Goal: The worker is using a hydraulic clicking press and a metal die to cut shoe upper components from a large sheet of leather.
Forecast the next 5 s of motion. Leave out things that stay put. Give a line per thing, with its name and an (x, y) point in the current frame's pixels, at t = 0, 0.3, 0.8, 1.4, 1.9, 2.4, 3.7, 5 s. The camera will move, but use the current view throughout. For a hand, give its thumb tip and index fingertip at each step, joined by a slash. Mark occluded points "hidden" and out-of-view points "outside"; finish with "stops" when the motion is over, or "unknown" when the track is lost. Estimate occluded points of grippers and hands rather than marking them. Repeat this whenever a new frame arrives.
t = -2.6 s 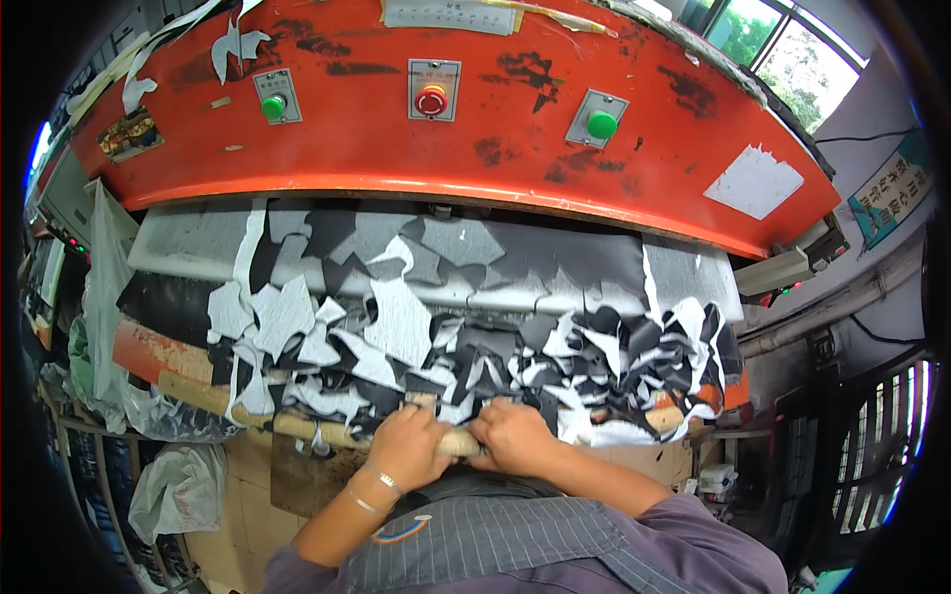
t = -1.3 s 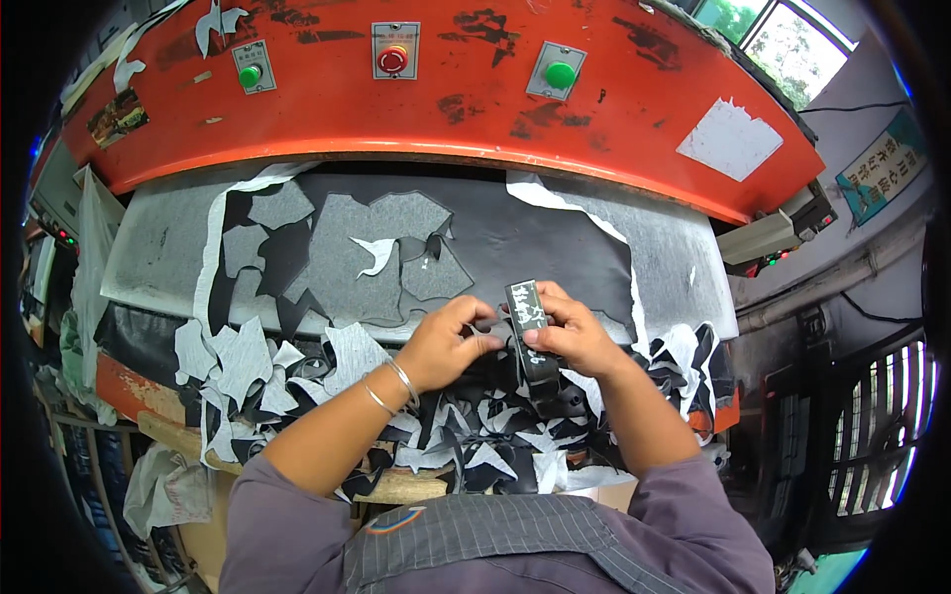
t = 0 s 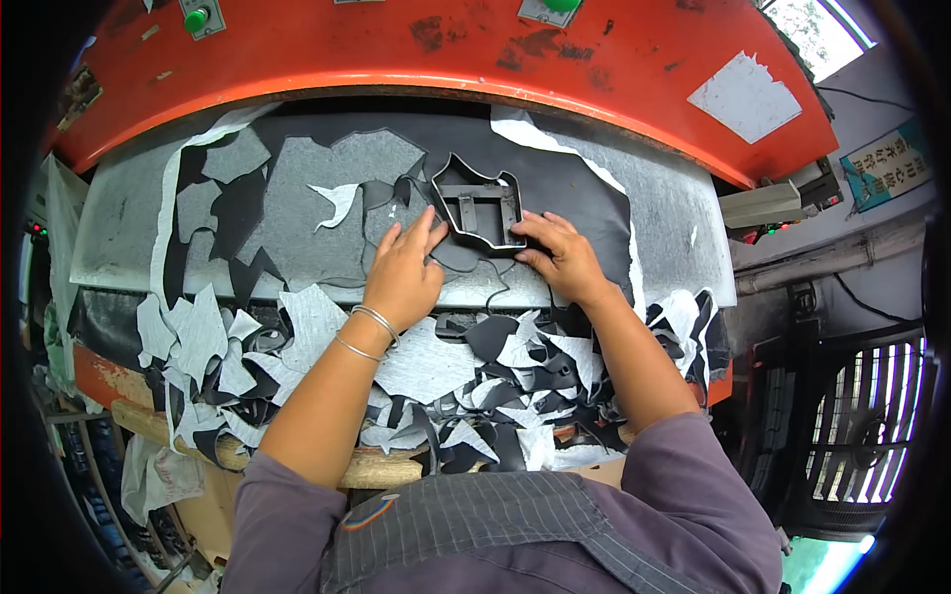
metal cutting die: (478, 206) (481, 205) (476, 195) (482, 205) (475, 263) hidden (589, 187) (560, 225)
left hand: (430, 267)/(428, 210) (433, 269)/(432, 214) (423, 253)/(422, 196) (431, 270)/(431, 215) (123, 172)/(142, 162) (361, 461)/(344, 453) (429, 234)/(425, 186) (490, 300)/(471, 238)
right hand: (519, 257)/(515, 229) (519, 257)/(517, 233) (512, 253)/(513, 204) (514, 269)/(512, 213) (564, 242)/(606, 180) (481, 482)/(502, 447) (589, 205)/(582, 152) (537, 242)/(569, 210)

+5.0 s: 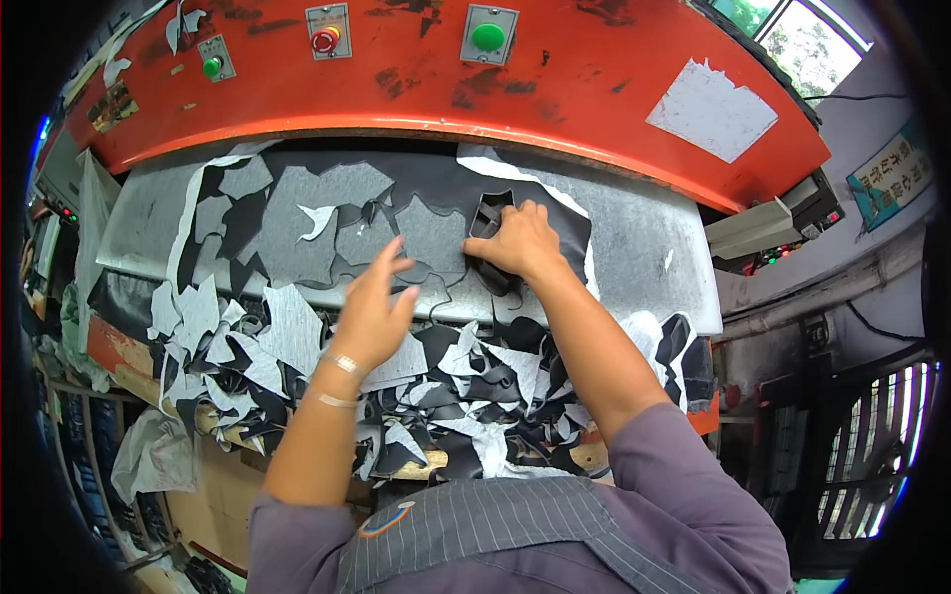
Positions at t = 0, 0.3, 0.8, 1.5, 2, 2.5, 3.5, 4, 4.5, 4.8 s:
metal cutting die: (493, 238) (492, 239) (491, 236) (487, 259) (487, 259) (487, 259) (577, 252) (536, 225) (551, 241) (548, 238)
gray sliding cutting board: (409, 238) (409, 238) (409, 238) (409, 238) (409, 238) (394, 257) (464, 221) stops
black cut leather piece: hidden hidden hidden hidden hidden hidden (490, 234) (479, 236) (334, 245) (334, 245)
left hand: (410, 296)/(395, 240) (446, 280)/(436, 228) (443, 282)/(434, 230) (193, 182)/(171, 169) (264, 363)/(261, 339) (417, 468)/(408, 466) (490, 242)/(461, 211) (465, 219)/(448, 219) (297, 248)/(273, 229) (396, 269)/(391, 251)
right hand: (468, 252)/(508, 225) (496, 301)/(518, 234) (504, 296)/(513, 245) (475, 226)/(522, 164) (423, 460)/(454, 421) (463, 478)/(464, 454) (585, 252)/(576, 211) (524, 248)/(540, 209) (519, 208)/(501, 201) (532, 213)/(520, 215)

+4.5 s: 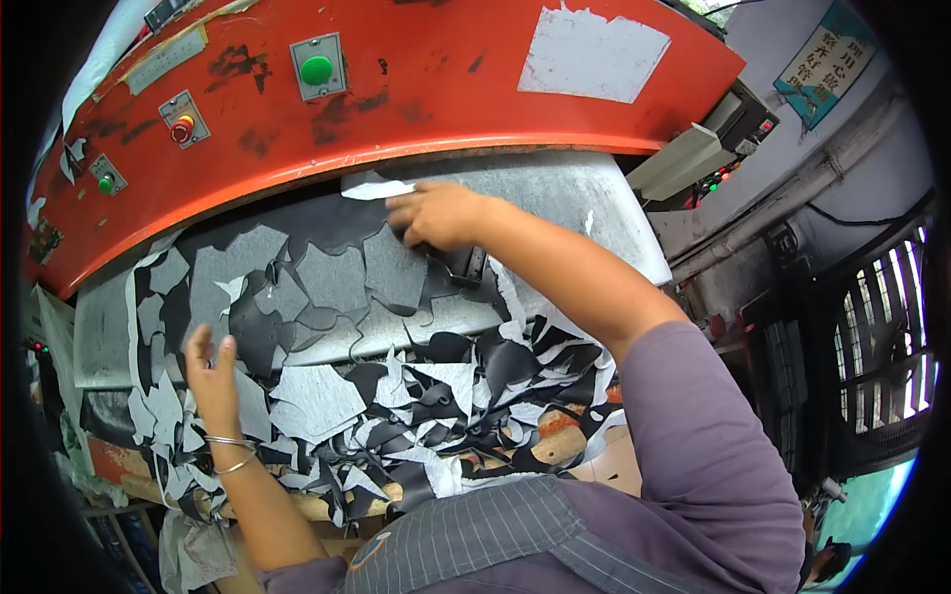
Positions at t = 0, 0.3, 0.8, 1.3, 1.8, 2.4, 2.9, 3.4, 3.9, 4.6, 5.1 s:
metal cutting die: (461, 255) (460, 251) (460, 227) (458, 230) (453, 231) (454, 236) (468, 252) (465, 250) (466, 250) (451, 276) (451, 276)
left hand: (226, 339)/(205, 326) (312, 334)/(304, 317) (411, 280)/(395, 246) (411, 265)/(398, 217) (405, 260)/(391, 215) (407, 287)/(388, 240) (424, 308)/(410, 264) (426, 307)/(411, 268) (432, 320)/(409, 273) (119, 308)/(101, 313) (261, 461)/(258, 450)
right hand: (416, 233)/(399, 231) (435, 231)/(426, 237) (487, 230)/(496, 234) (465, 308)/(474, 260) (466, 274)/(470, 263) (480, 275)/(468, 194) (487, 287)/(484, 237) (494, 271)/(472, 199) (498, 270)/(476, 198) (311, 263)/(344, 194) (376, 505)/(398, 470)

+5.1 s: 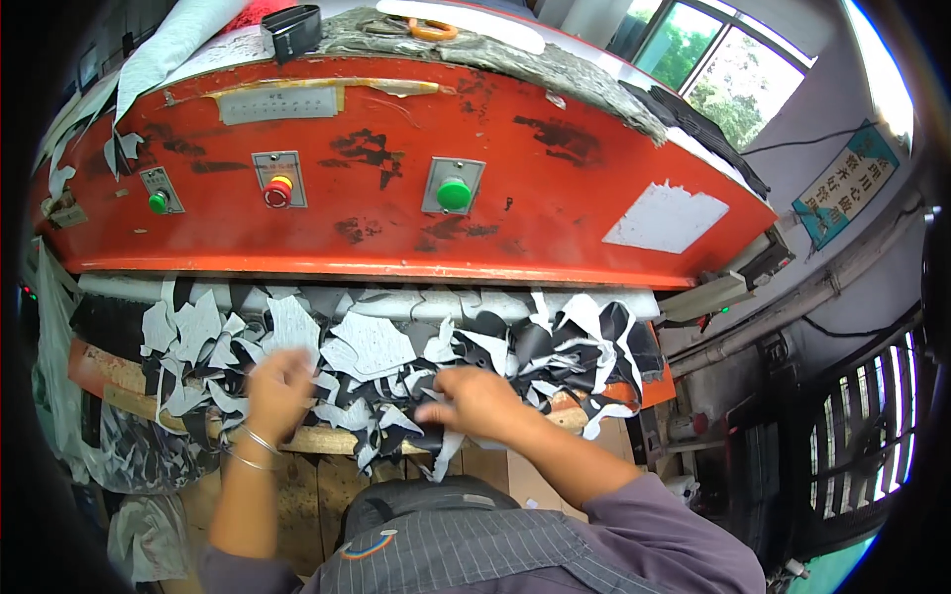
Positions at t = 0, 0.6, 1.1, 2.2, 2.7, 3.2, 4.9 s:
metal cutting die: (501, 261) (501, 261) (503, 239) (571, 257) (569, 256) (566, 261) (394, 215)
large black leather sheet: (412, 210) (412, 210) (412, 210) (349, 241) stops
gray sliding cutting board: (371, 300) (379, 286) (364, 277) stops
black cut leather piece: hidden hidden hidden hidden (426, 318) (441, 319) (372, 389)
left hand: (308, 369)/(305, 361) (415, 429)/(399, 426) (477, 292)/(468, 283) (500, 280)/(488, 279) (407, 324)/(392, 313) (441, 311)/(422, 311) (354, 238)/(343, 207)
right hand: (421, 418)/(443, 393) (463, 445)/(453, 412) (499, 250)/(513, 243) (491, 247)/(486, 234) (528, 282)/(552, 247) (554, 280)/(566, 269) (410, 260)/(424, 215)

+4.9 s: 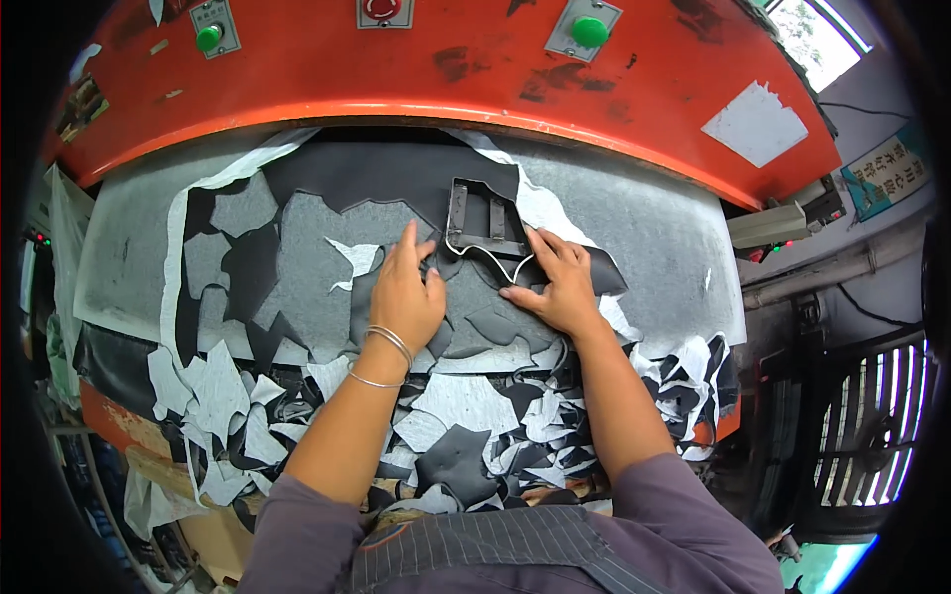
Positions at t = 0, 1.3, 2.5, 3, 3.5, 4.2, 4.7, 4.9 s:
metal cutting die: (487, 230) hidden (554, 232) (629, 309) (647, 334) (645, 391) stops
black cut leather piece: (393, 330) (393, 330) (393, 330) (393, 330) (393, 330) (429, 286) (362, 430) (396, 449)
black cut leather piece: hidden hidden (488, 243) (449, 267) (329, 118) (236, 274) hidden hidden
left hand: (430, 273)/(409, 221) (352, 505)/(349, 496) (436, 252)/(438, 216) (537, 286)/(505, 250) (356, 155)/(346, 178) (225, 285)/(201, 273) (324, 451)/(308, 433) (361, 457)/(343, 447)
right hand: (508, 298)/(530, 231) (501, 528)/(518, 496) (540, 244)/(544, 209) (605, 329)/(629, 303) (568, 316)/(590, 281) (450, 298)/(459, 280) (466, 478)/(468, 432) (473, 490)/(463, 430)

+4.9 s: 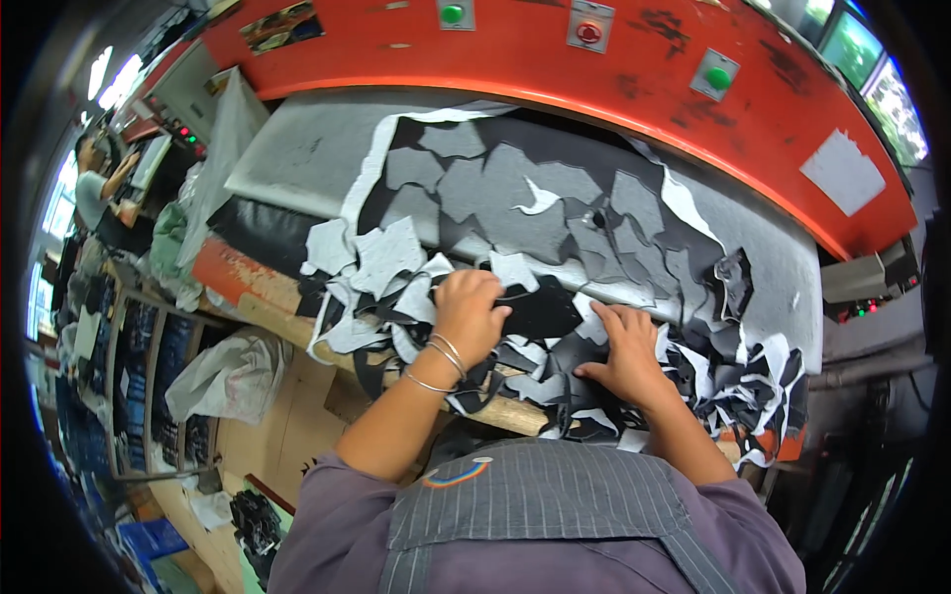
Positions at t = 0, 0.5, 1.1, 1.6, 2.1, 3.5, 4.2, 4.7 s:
large black leather sheet: (542, 200) (542, 200) (542, 200) (542, 200) (542, 200) (587, 200) (544, 213) (530, 200)
black cut leather piece: (538, 312) (522, 306) (387, 266) (302, 221) (326, 234) hidden hidden hidden
black cut leather piece: (580, 371) (573, 378) (578, 359) (622, 293) (501, 333) hidden hidden hidden
bunch of leather scraps: (379, 282) (379, 282) (379, 282) (379, 282) (390, 305) outside outside hidden
left hand: (506, 313)/(498, 295) (492, 316)/(479, 295) (367, 267)/(367, 264) (298, 243)/(288, 231) (319, 254)/(296, 253) (305, 568)/(297, 576) (406, 397)/(401, 385) (343, 172)/(320, 163)
right hand: (583, 374)/(597, 304) (593, 391)/(597, 366) (587, 347)/(594, 326) (630, 307)/(652, 261) (505, 313)/(516, 290) (743, 290)/(755, 262) (688, 273)/(704, 240) (687, 236)/(701, 229)

